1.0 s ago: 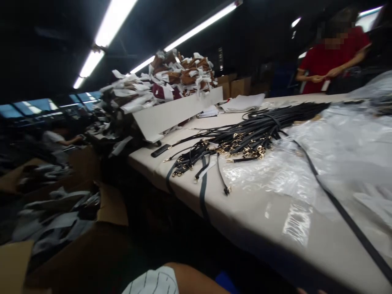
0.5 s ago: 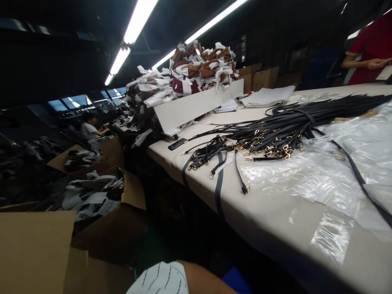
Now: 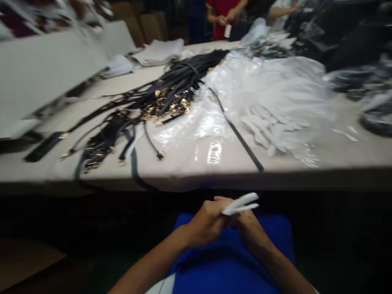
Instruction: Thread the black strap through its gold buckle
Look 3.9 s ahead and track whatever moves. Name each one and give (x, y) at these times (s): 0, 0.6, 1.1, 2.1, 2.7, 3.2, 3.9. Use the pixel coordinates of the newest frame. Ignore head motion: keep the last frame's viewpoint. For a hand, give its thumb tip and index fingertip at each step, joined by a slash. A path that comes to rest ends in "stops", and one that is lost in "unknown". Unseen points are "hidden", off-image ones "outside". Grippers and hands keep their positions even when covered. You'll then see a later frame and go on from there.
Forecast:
white serrated tie strip: (240, 202) (241, 205) (234, 199) (249, 197) (269, 165) (241, 132) (241, 132)
white serrated tie strip: (243, 208) (243, 207) (236, 199) (260, 207) (283, 148) (268, 130) hidden
left hand: (236, 218)/(242, 227) (245, 221)/(247, 228) (233, 188)/(247, 198) (262, 216)/(255, 210) (272, 165)/(268, 178) (227, 127)/(228, 128) (198, 122)/(202, 125)
right hand: (227, 202)/(218, 201) (252, 199)/(246, 202) outside (266, 183)/(258, 192) (284, 141)/(276, 153) (271, 121)/(269, 122) (184, 103)/(178, 96)

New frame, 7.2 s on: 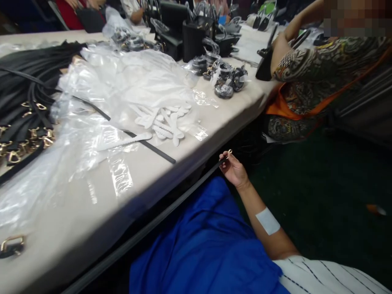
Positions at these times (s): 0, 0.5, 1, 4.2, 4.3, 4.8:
short black strap with gold buckle: (9, 247) (9, 247) (9, 247) outside outside (116, 248)
long black strap with gold clasp: (156, 219) (171, 207) (182, 227) hidden (189, 203) (201, 196)
right hand: (229, 153)/(226, 154) (224, 159)/(220, 159) (205, 170)/(206, 178) unknown

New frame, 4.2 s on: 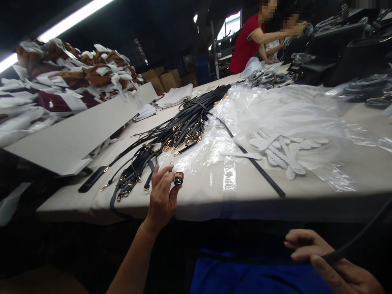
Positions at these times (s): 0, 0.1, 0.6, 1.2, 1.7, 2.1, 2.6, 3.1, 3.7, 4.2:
short black strap with gold buckle: (177, 181) (181, 195) (220, 225) (236, 236) (232, 233) (237, 238) (244, 238) (253, 246) (216, 210) (181, 208)
long black strap with gold clasp: hidden (302, 254) (327, 263) (303, 273) (295, 271) (281, 270) (257, 264) (272, 247) (237, 229) (233, 233)
left hand: (179, 185)/(182, 178) (181, 201)/(187, 191) (224, 223)/(240, 230) (229, 223)/(243, 248) (227, 222)/(238, 244) (232, 228)/(244, 254) (241, 229)/(248, 241) (252, 238)/(265, 238) (207, 210)/(210, 214) (173, 207)/(178, 212)

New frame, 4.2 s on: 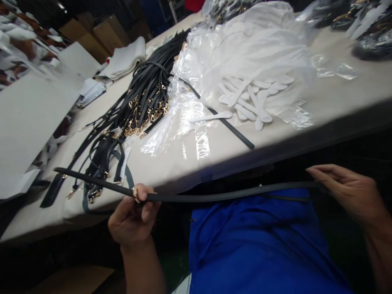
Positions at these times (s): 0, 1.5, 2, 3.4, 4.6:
short black strap with gold buckle: (137, 198) (228, 211) (229, 216) (235, 218) (239, 229)
long black strap with gold clasp: (208, 198) (260, 203) (265, 230) (264, 206) (222, 256)
left hand: (132, 198)/(142, 200) (241, 210)/(240, 207) (241, 212)/(238, 204) (249, 217)/(249, 212) (240, 225)/(248, 218)
right hand: (312, 172)/(309, 169) (249, 205)/(244, 208) (246, 220)/(243, 218) (257, 209)/(252, 215) (250, 223)/(234, 206)

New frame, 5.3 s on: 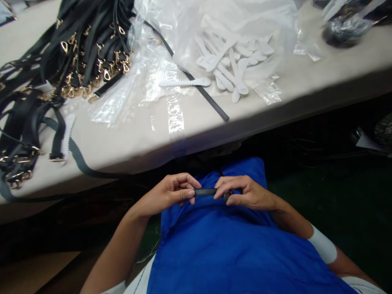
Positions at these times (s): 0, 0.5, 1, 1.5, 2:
short black strap with gold buckle: (228, 194) (253, 161) (230, 175) (247, 179) (240, 182)
long black strap with gold clasp: (205, 193) (211, 171) (206, 191) (205, 194) (206, 217)
left hand: (198, 191)/(200, 189) (180, 186)/(185, 178) (200, 192)/(210, 185) (190, 194)/(190, 200) (189, 218)/(184, 224)
right hand: (226, 206)/(216, 199) (253, 161)/(246, 161) (207, 204)/(198, 174) (200, 201)/(197, 186) (203, 226)/(200, 216)

